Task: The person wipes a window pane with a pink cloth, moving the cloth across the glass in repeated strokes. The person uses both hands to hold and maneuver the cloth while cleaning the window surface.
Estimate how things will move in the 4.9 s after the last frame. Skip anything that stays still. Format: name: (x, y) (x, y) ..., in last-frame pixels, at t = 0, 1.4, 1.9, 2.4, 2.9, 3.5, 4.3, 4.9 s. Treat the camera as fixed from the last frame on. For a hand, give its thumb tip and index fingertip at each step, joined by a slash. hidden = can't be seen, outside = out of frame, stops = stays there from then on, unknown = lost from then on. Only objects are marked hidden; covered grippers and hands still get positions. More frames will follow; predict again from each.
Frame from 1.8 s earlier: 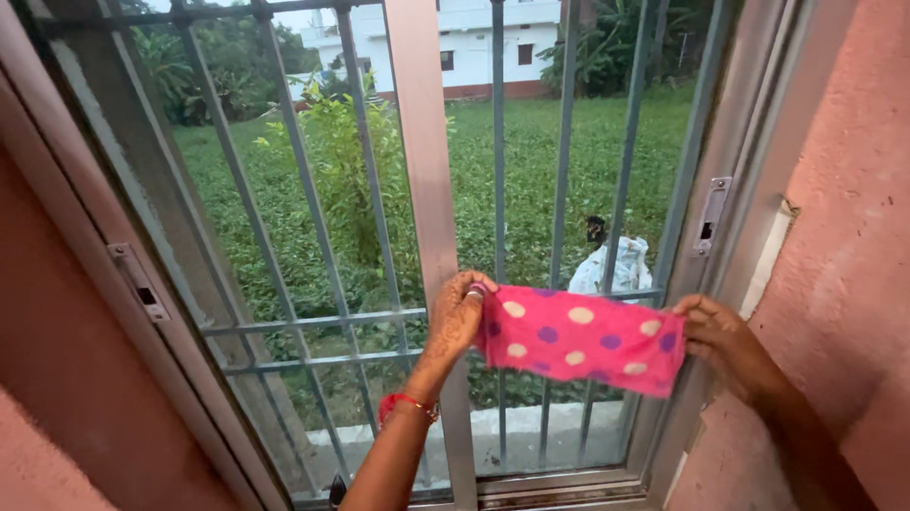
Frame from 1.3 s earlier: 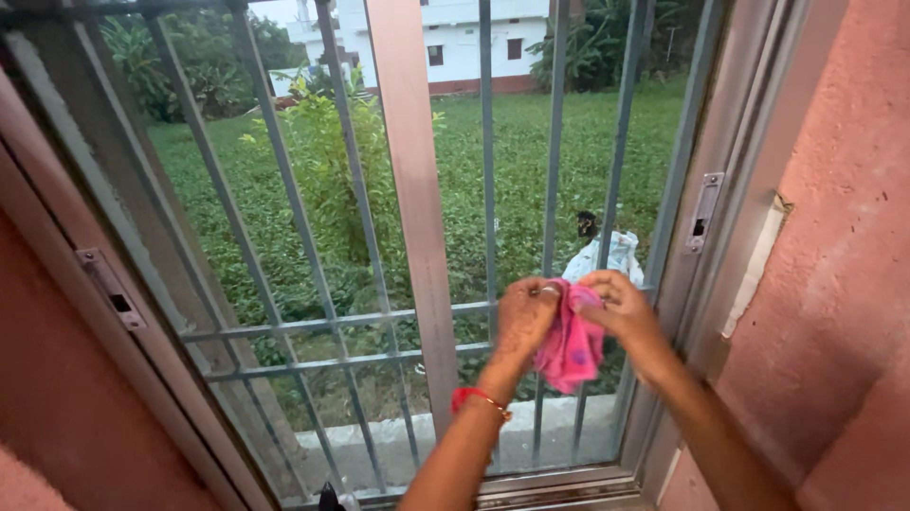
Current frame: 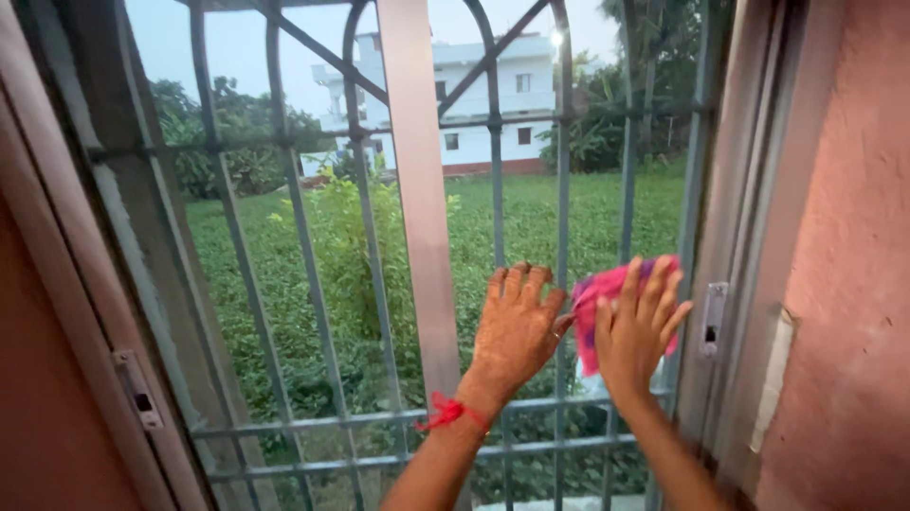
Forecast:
pink polka-dot cloth: (619, 309) (545, 288) (494, 125) (560, 131) (660, 184) (644, 79) (530, 189) (513, 214)
left hand: (568, 317)/(558, 294) (506, 284)/(496, 223) (491, 274)/(468, 213) (531, 167)/(510, 100) (517, 136)/(494, 82) (520, 133)/(486, 81) (507, 160)/(473, 113) (501, 297)/(471, 245)
right hand: (597, 297)/(634, 259) (511, 294)/(535, 242) (448, 130)/(464, 56) (502, 158)/(511, 88) (626, 166)/(689, 113) (597, 77)/(645, 20) (455, 204)/(475, 139) (473, 234)/(489, 176)

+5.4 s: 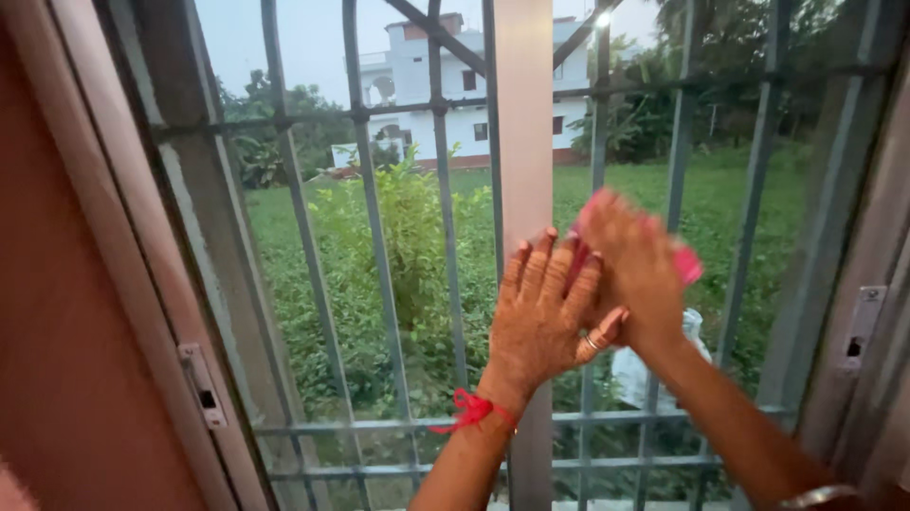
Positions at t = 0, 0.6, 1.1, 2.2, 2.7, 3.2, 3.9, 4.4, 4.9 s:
pink polka-dot cloth: (633, 244) (731, 265) (787, 253) (786, 258) (764, 389) (741, 363) (712, 292) (643, 287) outside
left hand: (621, 317)/(592, 259) (622, 334)/(608, 285) (621, 309)/(609, 263) (625, 291)/(612, 231) (617, 297)/(604, 238) (615, 314)/(608, 259) (623, 320)/(608, 270) (599, 344)/(557, 293) (612, 436)/(565, 374)
right hand: (582, 290)/(589, 234) (681, 253)/(743, 198) (731, 252)/(808, 188) (738, 261)/(822, 208) (724, 376)/(800, 330) (694, 356)/(752, 301) (683, 289)/(735, 251) (599, 293)/(651, 231) (543, 505)/(554, 463)

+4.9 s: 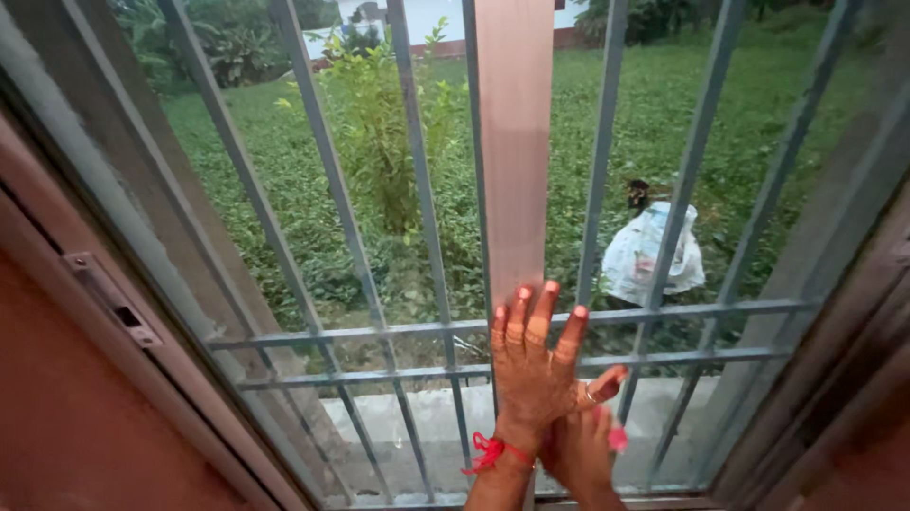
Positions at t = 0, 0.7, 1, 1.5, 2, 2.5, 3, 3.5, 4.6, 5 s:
pink polka-dot cloth: (611, 437) (640, 372) (783, 287) (812, 231) (715, 258) (687, 259) (660, 264) (652, 264) outside outside
left hand: (625, 367)/(578, 306) (637, 360)/(611, 305) (622, 348)/(610, 304) (616, 340)/(607, 302) (629, 352)/(612, 302) (634, 361)/(612, 307) (633, 365)/(609, 309) (634, 371)/(606, 312) (501, 167)/(450, 89) outside
right hand: (542, 416)/(554, 379) (575, 393)/(593, 352) (694, 319)/(754, 280) (725, 275)/(794, 228) (653, 293)/(709, 251) (634, 302)/(670, 259) (613, 318)/(636, 275) (605, 315)/(625, 269) outside outside

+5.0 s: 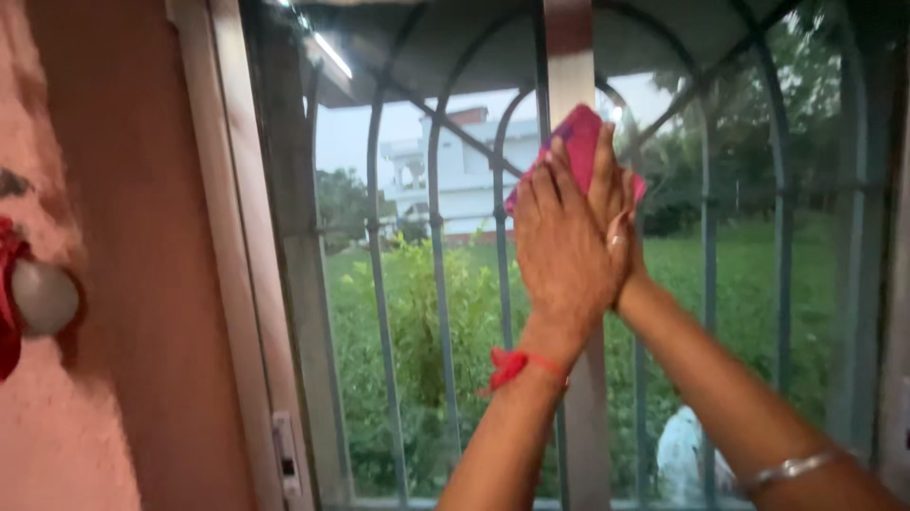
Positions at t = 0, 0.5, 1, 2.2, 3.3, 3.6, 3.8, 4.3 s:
pink polka-dot cloth: (577, 159) (587, 185) (581, 46) (584, 70) (579, 366) (582, 466) (564, 342) outside
left hand: (628, 222)/(552, 158) (591, 234)/(562, 170) (593, 128)/(573, 96) (613, 141)/(581, 93) (600, 424)/(575, 383) (603, 505)/(576, 459) (582, 409)/(550, 363) outside
right hand: (543, 213)/(555, 155) (612, 202)/(620, 173) (555, 61)/(583, 57) (577, 83)/(612, 67) (576, 371)/(597, 365) (573, 457)/(594, 438) (552, 363)/(575, 340) outside

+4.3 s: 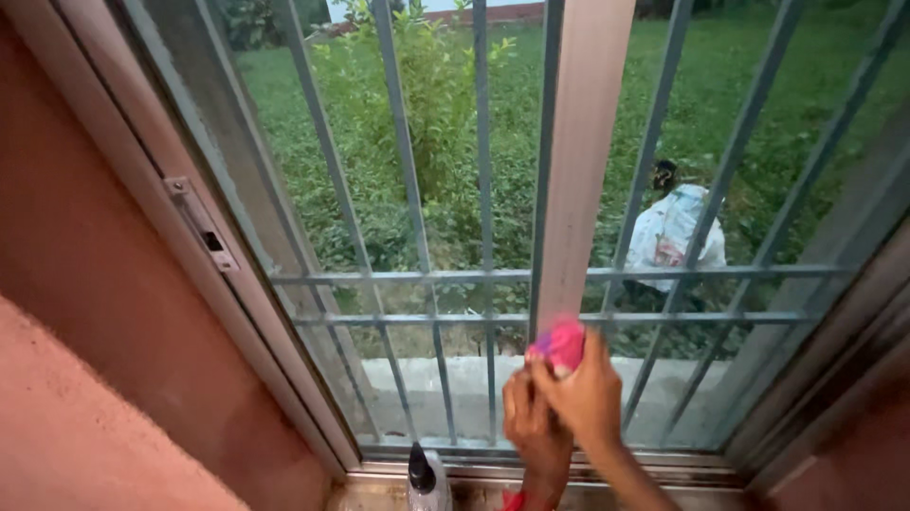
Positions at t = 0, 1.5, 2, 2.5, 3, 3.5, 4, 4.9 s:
pink polka-dot cloth: (559, 348) (555, 360) (542, 472) (551, 400) (555, 402) (564, 386) (571, 334) (573, 293)
left hand: (560, 394)/(545, 363) (540, 380)/(528, 357) (524, 468)/(521, 469) (536, 411)/(532, 401) (539, 418)/(535, 407) (545, 385)/(538, 376) (548, 338)/(542, 327) (544, 332)/(541, 307)
right hand: (536, 356)/(575, 332) (565, 379)/(579, 352) (555, 477)/(564, 453) (559, 410)/(567, 394) (562, 419)/(567, 400) (567, 384)/(577, 366) (578, 334)/(587, 322) (583, 319)/(594, 303)

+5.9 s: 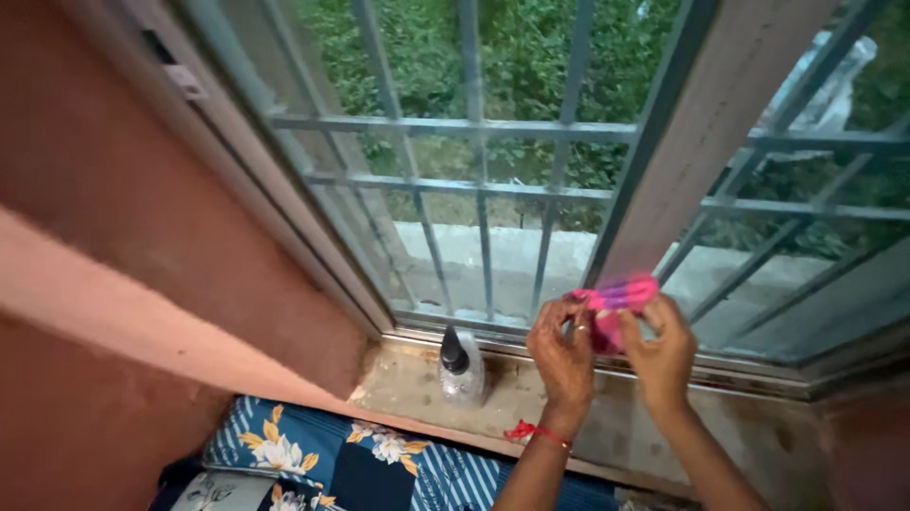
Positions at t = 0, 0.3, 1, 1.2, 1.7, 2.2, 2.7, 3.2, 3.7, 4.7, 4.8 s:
pink polka-dot cloth: (614, 304) (589, 348) (651, 302) (754, 114) outside hidden hidden hidden hidden hidden outside
left hand: (580, 310)/(581, 307) (562, 354)/(562, 347) (622, 314)/(623, 302) (674, 204)/(665, 193) outside unknown
right hand: (623, 310)/(640, 304) (592, 353)/(610, 328) (647, 306)/(664, 280) (730, 187)/(814, 126) outside unknown

